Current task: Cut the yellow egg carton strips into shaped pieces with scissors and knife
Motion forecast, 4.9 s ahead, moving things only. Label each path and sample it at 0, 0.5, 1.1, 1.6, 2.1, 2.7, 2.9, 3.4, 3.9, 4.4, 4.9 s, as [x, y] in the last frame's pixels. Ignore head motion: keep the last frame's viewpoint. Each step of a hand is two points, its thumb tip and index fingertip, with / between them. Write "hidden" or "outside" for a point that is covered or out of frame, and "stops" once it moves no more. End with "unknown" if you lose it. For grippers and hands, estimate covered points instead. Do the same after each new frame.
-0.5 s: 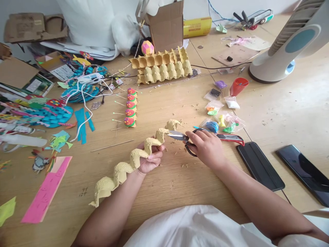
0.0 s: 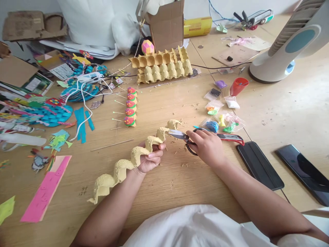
yellow egg carton strip: [137, 156] [139, 156] [143, 158] [143, 159] [144, 159] [147, 158] [147, 158] [156, 162] [157, 162] [153, 160] [153, 161]
left hand: [155, 141]/[163, 137] [156, 141]/[162, 137] [154, 136]/[159, 140] [154, 135]/[159, 140] [152, 135]/[158, 139] [149, 133]/[154, 133] [150, 133]/[158, 135] [157, 137]/[164, 139] [159, 138]/[169, 140] [153, 135]/[162, 137] [154, 136]/[161, 139]
right hand: [190, 140]/[187, 135] [189, 141]/[188, 137] [186, 144]/[185, 136] [187, 144]/[187, 139] [185, 142]/[187, 136] [181, 150]/[181, 143] [180, 150]/[180, 144] [180, 145]/[180, 139] [180, 144]/[181, 139] [181, 145]/[183, 139] [181, 148]/[183, 138]

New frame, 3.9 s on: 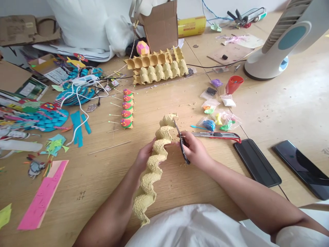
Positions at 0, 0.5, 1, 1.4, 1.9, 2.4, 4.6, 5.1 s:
left hand: [156, 139]/[166, 140] [150, 136]/[159, 138] [151, 137]/[158, 140] [151, 137]/[159, 140] [152, 137]/[160, 142] [151, 137]/[158, 140] unknown
right hand: [177, 144]/[178, 139] [178, 145]/[180, 139] [179, 148]/[180, 138] [182, 144]/[182, 136] [182, 142]/[183, 134] [183, 142]/[184, 136] [179, 145]/[182, 142] [178, 146]/[182, 143]

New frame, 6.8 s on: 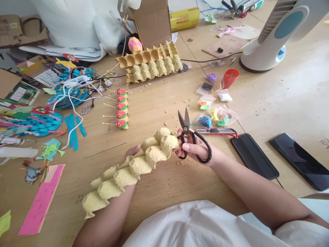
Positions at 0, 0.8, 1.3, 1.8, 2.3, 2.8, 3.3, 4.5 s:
yellow egg carton strip: [135, 169] [142, 163] [155, 151] [159, 150] [168, 143] [161, 130] [124, 127] [118, 140]
black-handled scissors: [188, 132] [188, 130] [179, 141] [180, 140] [190, 129] [190, 128] [187, 132] [178, 141]
left hand: [141, 143]/[149, 147] [143, 137]/[154, 141] unknown
right hand: [182, 146]/[179, 136] [177, 138]/[181, 131] [169, 155]/[173, 142] [170, 154]/[174, 142] [177, 141]/[183, 130] [180, 134]/[184, 127] [177, 137]/[180, 130] [171, 149]/[174, 144]

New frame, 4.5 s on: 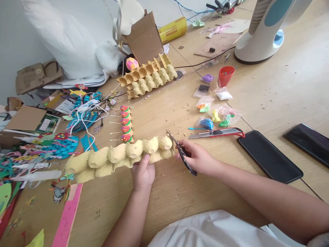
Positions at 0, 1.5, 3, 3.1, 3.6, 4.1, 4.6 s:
yellow egg carton strip: [122, 156] [124, 156] [122, 157] [122, 157] [120, 159] [124, 154] [133, 153]
left hand: [147, 152]/[136, 141] [146, 152]/[138, 142] [147, 152]/[134, 141] [147, 152]/[135, 141] [148, 153]/[135, 142] [145, 153]/[136, 142] [141, 157]/[140, 144]

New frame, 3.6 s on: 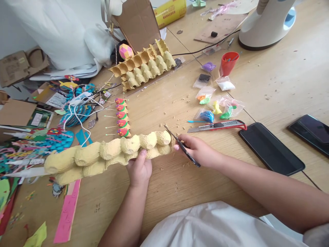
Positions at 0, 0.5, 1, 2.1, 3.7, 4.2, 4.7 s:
yellow egg carton strip: [115, 154] [120, 149] [129, 148] [127, 145] [157, 159] [147, 157] [137, 138]
black-handled scissors: [180, 145] [182, 141] [182, 144] [178, 150] [193, 125] [204, 116] [194, 126]
left hand: [145, 148]/[132, 137] [142, 148]/[132, 136] [138, 151]/[137, 139] [133, 148]/[134, 136] [147, 165]/[157, 159] unknown
right hand: [172, 149]/[180, 149] [173, 146]/[180, 146] [176, 149]/[180, 150] [176, 158]/[179, 158] [183, 134]/[186, 125] [193, 125]/[196, 116] [185, 139]/[186, 126]

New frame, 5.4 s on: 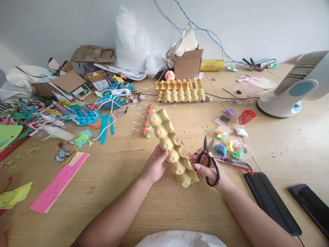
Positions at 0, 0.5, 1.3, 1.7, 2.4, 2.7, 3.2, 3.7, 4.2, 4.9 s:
yellow egg carton strip: [173, 147] [180, 151] [184, 145] [180, 144] [187, 136] [187, 137] [187, 139] [182, 138] [187, 135] [190, 132]
black-handled scissors: [207, 154] [201, 158] [206, 156] [198, 162] [212, 155] [211, 155] [211, 156] [205, 161] stops
left hand: [167, 150]/[168, 144] [176, 158]/[176, 144] [184, 170]/[184, 155] [179, 159]/[180, 149] [177, 163]/[178, 159] [179, 165]/[176, 165] [177, 158]/[180, 151] [182, 168]/[185, 155] [186, 172]/[187, 158] [185, 173]/[186, 158]
right hand: [196, 165]/[198, 155] [189, 170]/[193, 159] [193, 162]/[198, 154] [187, 175]/[191, 163] [200, 161]/[202, 154] [198, 162]/[201, 156] [197, 163]/[201, 156] [191, 170]/[195, 161] [192, 163]/[198, 157] [195, 163]/[199, 160]

